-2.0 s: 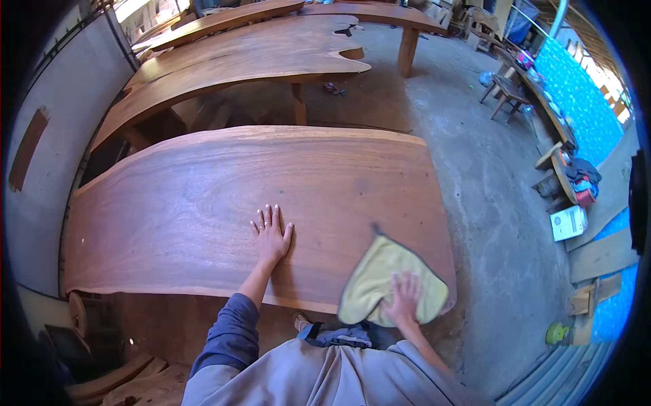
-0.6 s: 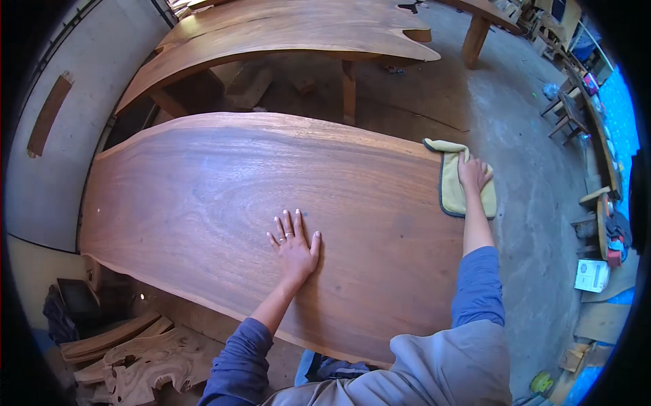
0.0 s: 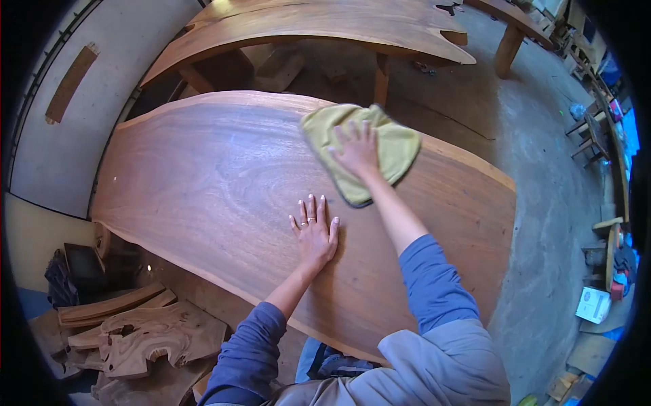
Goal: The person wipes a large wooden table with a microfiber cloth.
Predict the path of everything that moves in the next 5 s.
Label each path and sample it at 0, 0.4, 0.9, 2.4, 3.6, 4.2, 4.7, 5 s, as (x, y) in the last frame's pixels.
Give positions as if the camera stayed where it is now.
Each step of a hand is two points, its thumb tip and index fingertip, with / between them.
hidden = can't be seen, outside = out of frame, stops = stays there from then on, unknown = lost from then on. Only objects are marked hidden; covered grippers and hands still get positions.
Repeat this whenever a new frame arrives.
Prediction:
yellow microfiber cloth: (360, 150) (337, 187) (440, 217) (403, 232) (289, 256) (238, 241) (219, 242) (211, 229)
left hand: (337, 221)/(319, 197) (333, 213)/(315, 191) (288, 223)/(275, 199) (283, 226)/(273, 215) (264, 266)/(275, 264) (222, 250)/(231, 248) (204, 249)/(212, 247) (195, 238)/(204, 239)
right hand: (329, 148)/(339, 126) (319, 199)/(316, 177) (432, 211)/(451, 193) (385, 238)/(400, 205) (287, 285)/(265, 264) (241, 270)/(218, 247) (222, 268)/(201, 246) (215, 261)/(195, 236)

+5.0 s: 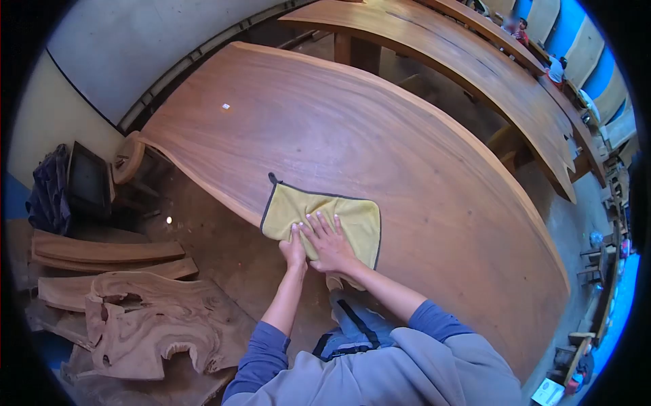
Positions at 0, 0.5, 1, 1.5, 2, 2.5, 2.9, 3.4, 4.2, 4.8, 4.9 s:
yellow microfiber cloth: (322, 224) (286, 220) (270, 208) (248, 182) (220, 172) (190, 170) (184, 177) (210, 142) (259, 80) (289, 95) (292, 99)
left hand: (295, 224)/(298, 228) (258, 217)/(263, 218) (247, 203)/(248, 204) (229, 180)/(227, 180) (201, 168)/(197, 171) (172, 166)/(162, 177) (163, 163)/(162, 171) (196, 116)/(195, 126) (251, 54)/(246, 59) (303, 72)/(300, 69) (310, 74)/(306, 72)
right hand: (314, 260)/(303, 225) (276, 253)/(264, 220) (259, 236)/(249, 201) (235, 209)/(229, 176) (209, 196)/(202, 166) (177, 190)/(172, 162) (167, 180)/(165, 166) (192, 139)/(200, 125) (244, 72)/(254, 62) (283, 86)/(297, 77) (288, 91)/(302, 82)

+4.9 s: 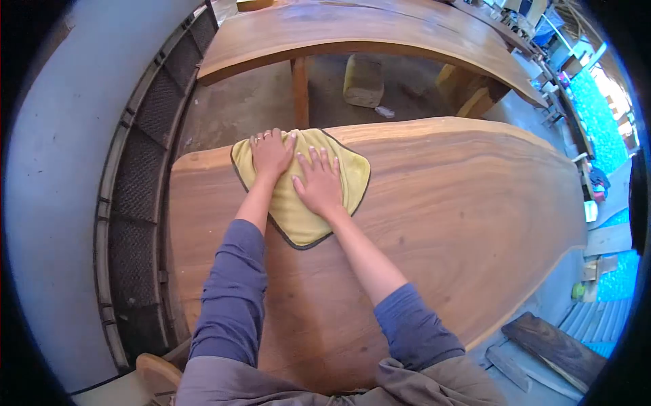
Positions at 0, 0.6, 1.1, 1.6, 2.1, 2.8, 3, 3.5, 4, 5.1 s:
yellow microfiber cloth: (301, 184) (260, 185) (240, 236) (228, 313) (267, 352) (339, 326) (316, 334) (270, 342) (269, 233) (386, 234)
left hand: (291, 135)/(276, 134) (234, 140)/(226, 139) (203, 222)/(189, 212) (185, 311)/(176, 310) (226, 364)/(214, 369) (309, 347)/(280, 363) (276, 352)/(254, 372) unknown
right hand: (293, 180)/(299, 154) (245, 188)/(254, 159) (223, 258)/(214, 230) (228, 341)/(206, 318) (294, 383)/(265, 367) (368, 351)/(341, 346) (344, 367)/(320, 355) (283, 365)/(260, 349) (273, 256)/(265, 227) (369, 259)/(380, 225)

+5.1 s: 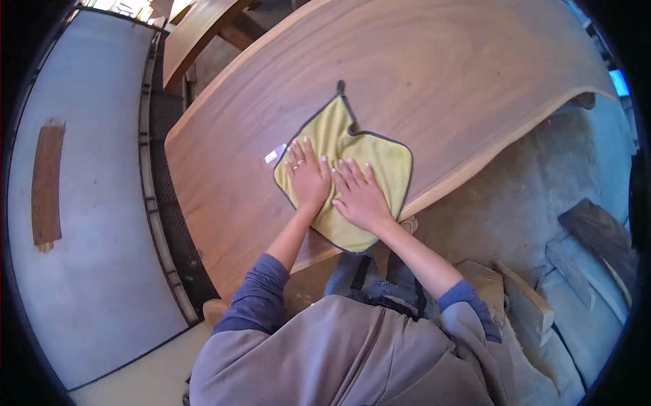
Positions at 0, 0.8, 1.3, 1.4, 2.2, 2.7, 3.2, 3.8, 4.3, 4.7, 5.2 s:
yellow microfiber cloth: (346, 177) (282, 219) (262, 271) (265, 274) (350, 200) (293, 265) (305, 296) (293, 252) (275, 137) (313, 117) (338, 122)
left hand: (323, 159)/(304, 141) (252, 214)/(227, 209) (236, 286)/(216, 294) (241, 289)/(221, 297) (337, 217)/(301, 212) (266, 300)/(252, 305) (280, 319)/(258, 325) (243, 254)/(242, 260) (216, 119)/(201, 124) (271, 74)/(262, 89) (322, 88)/(303, 76)
right hand: (334, 202)/(336, 170) (282, 239)/(275, 209) (274, 300)/(253, 277) (287, 307)/(262, 284) (377, 220)/(356, 202) (319, 287)/(291, 283) (314, 321)/(292, 307) (291, 276)/(274, 254) (271, 142)/(266, 112) (311, 94)/(314, 69) (348, 117)/(355, 92)

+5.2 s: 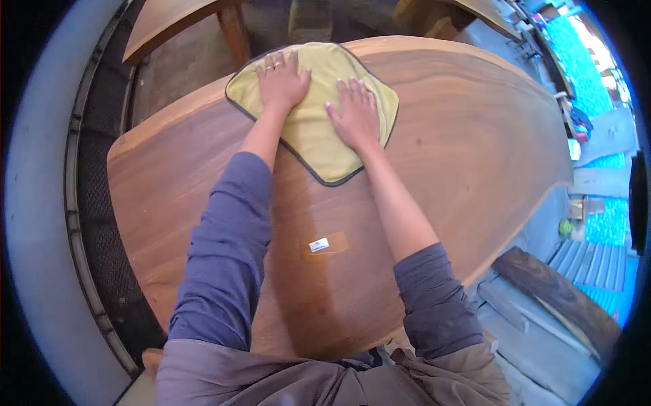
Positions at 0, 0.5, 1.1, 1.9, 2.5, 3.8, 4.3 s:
yellow microfiber cloth: (315, 108) (311, 122) (288, 138) (342, 109) (421, 120) (418, 112) (337, 168)
right hand: (327, 105)/(341, 80) (300, 140)/(318, 112) (272, 161)/(289, 132) (353, 123)/(378, 118) (434, 123)/(455, 126) (421, 94)/(438, 88) (327, 186)/(341, 149)

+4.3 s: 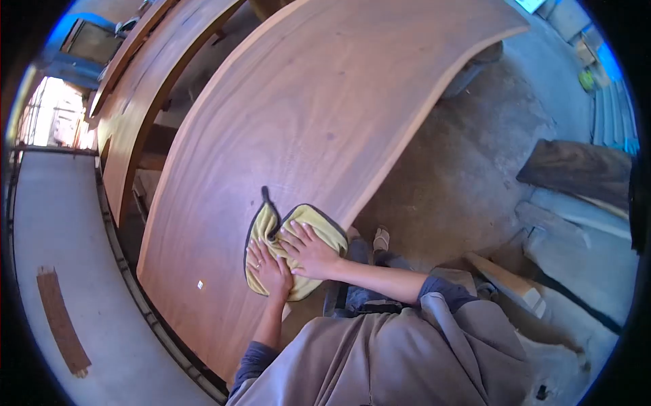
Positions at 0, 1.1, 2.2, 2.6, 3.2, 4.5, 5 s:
yellow microfiber cloth: (293, 251) (361, 189) (330, 251) (289, 227) (293, 148) (314, 233) (345, 157)
left hand: (280, 256)/(258, 239) (342, 195)/(318, 188) (307, 268)/(287, 279) (253, 237)/(231, 245) (247, 142)/(236, 154) (292, 241)/(271, 246) (324, 149)/(297, 147)
right hand: (293, 272)/(282, 241) (374, 205)/(360, 180) (342, 269)/(316, 261) (294, 247)/(269, 233) (285, 154)/(268, 133) (325, 246)/(306, 233) (355, 166)/(343, 145)

